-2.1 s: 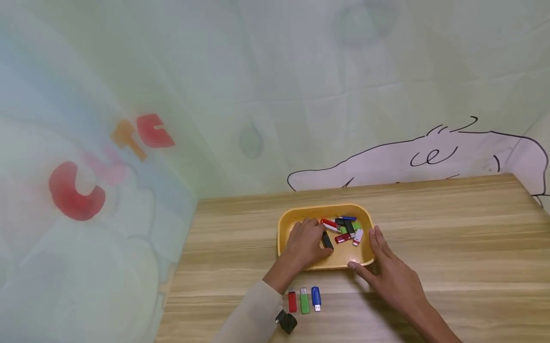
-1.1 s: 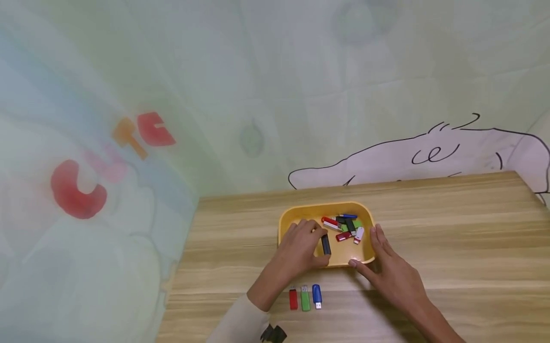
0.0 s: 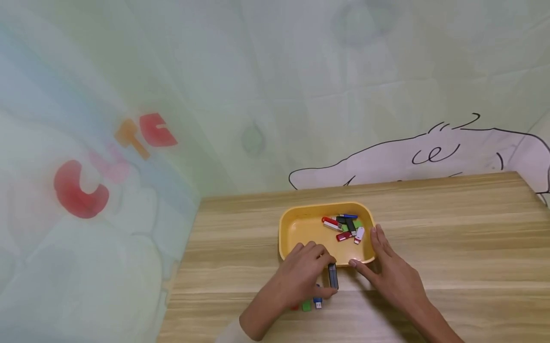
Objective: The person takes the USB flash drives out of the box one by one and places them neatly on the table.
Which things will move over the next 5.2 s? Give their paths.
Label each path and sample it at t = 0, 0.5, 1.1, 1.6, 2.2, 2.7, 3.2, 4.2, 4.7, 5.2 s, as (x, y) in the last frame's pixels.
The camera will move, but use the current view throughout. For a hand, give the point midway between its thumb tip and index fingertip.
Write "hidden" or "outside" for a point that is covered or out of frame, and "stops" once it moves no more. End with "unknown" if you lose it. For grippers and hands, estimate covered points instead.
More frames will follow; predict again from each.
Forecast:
black USB flash drive: (333, 276) (335, 292) (333, 297) stops
left hand: (324, 276) (326, 291) (324, 296) (323, 298) (323, 299) (322, 299) (321, 298) (328, 276) (320, 247) (315, 234)

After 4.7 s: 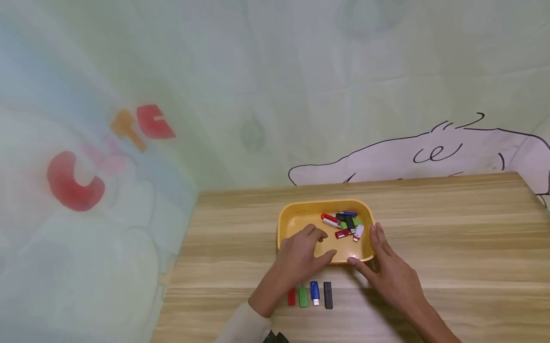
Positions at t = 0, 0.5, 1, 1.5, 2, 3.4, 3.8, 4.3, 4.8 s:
white USB flash drive: (331, 222) (331, 222) (331, 222) (331, 222) (335, 225) (329, 228) (326, 232) (330, 237) (336, 245)
left hand: (319, 245) (314, 231) (319, 227) (321, 228) (323, 226) (319, 228) (320, 230) (323, 235) (329, 246)

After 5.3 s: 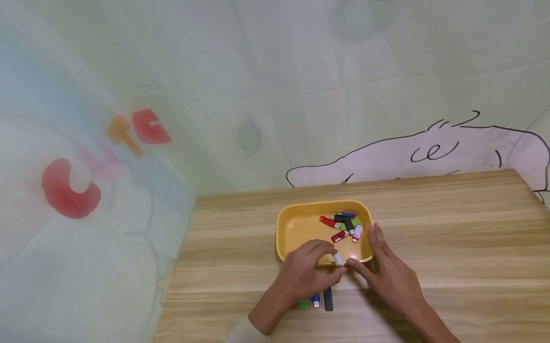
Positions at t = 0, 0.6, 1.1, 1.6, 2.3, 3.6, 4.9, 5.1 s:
white USB flash drive: (338, 259) (347, 288) (346, 297) (345, 298) stops
left hand: (329, 261) (338, 288) (339, 297) (338, 298) (336, 298) (332, 298) (332, 291) (331, 280)

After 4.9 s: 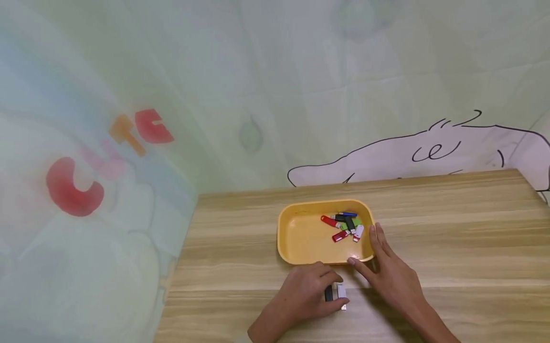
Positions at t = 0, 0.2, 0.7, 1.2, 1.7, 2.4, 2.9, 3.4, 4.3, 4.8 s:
left hand: (333, 290) (331, 279) (322, 252) (315, 235) (314, 223) (318, 221) (321, 222) (321, 223) (320, 234) (322, 233)

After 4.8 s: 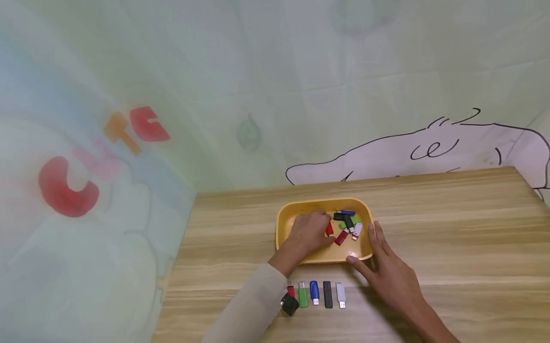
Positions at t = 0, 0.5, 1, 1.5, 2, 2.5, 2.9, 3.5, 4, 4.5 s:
bright red USB flash drive: (329, 230) (330, 235) (336, 242) (336, 251) (342, 264) (350, 279) (351, 287) (351, 291) stops
left hand: (321, 231) (320, 236) (327, 243) (328, 251) (334, 264) (341, 278) (342, 288) (341, 295) stops

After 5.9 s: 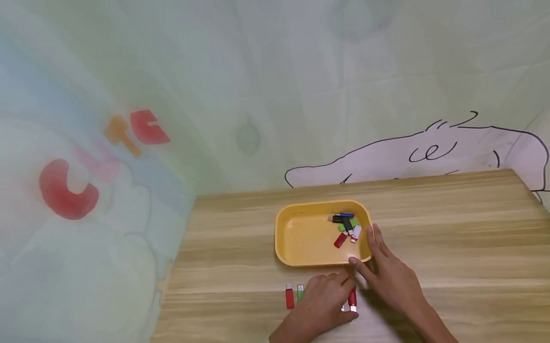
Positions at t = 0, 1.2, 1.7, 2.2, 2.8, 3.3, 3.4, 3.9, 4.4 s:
dark red USB flash drive: (340, 240) (340, 240) (340, 240) (342, 239) (340, 241) (330, 244) stops
left hand: (344, 300) (329, 249) (327, 239) (331, 239) (332, 243) (322, 247) stops

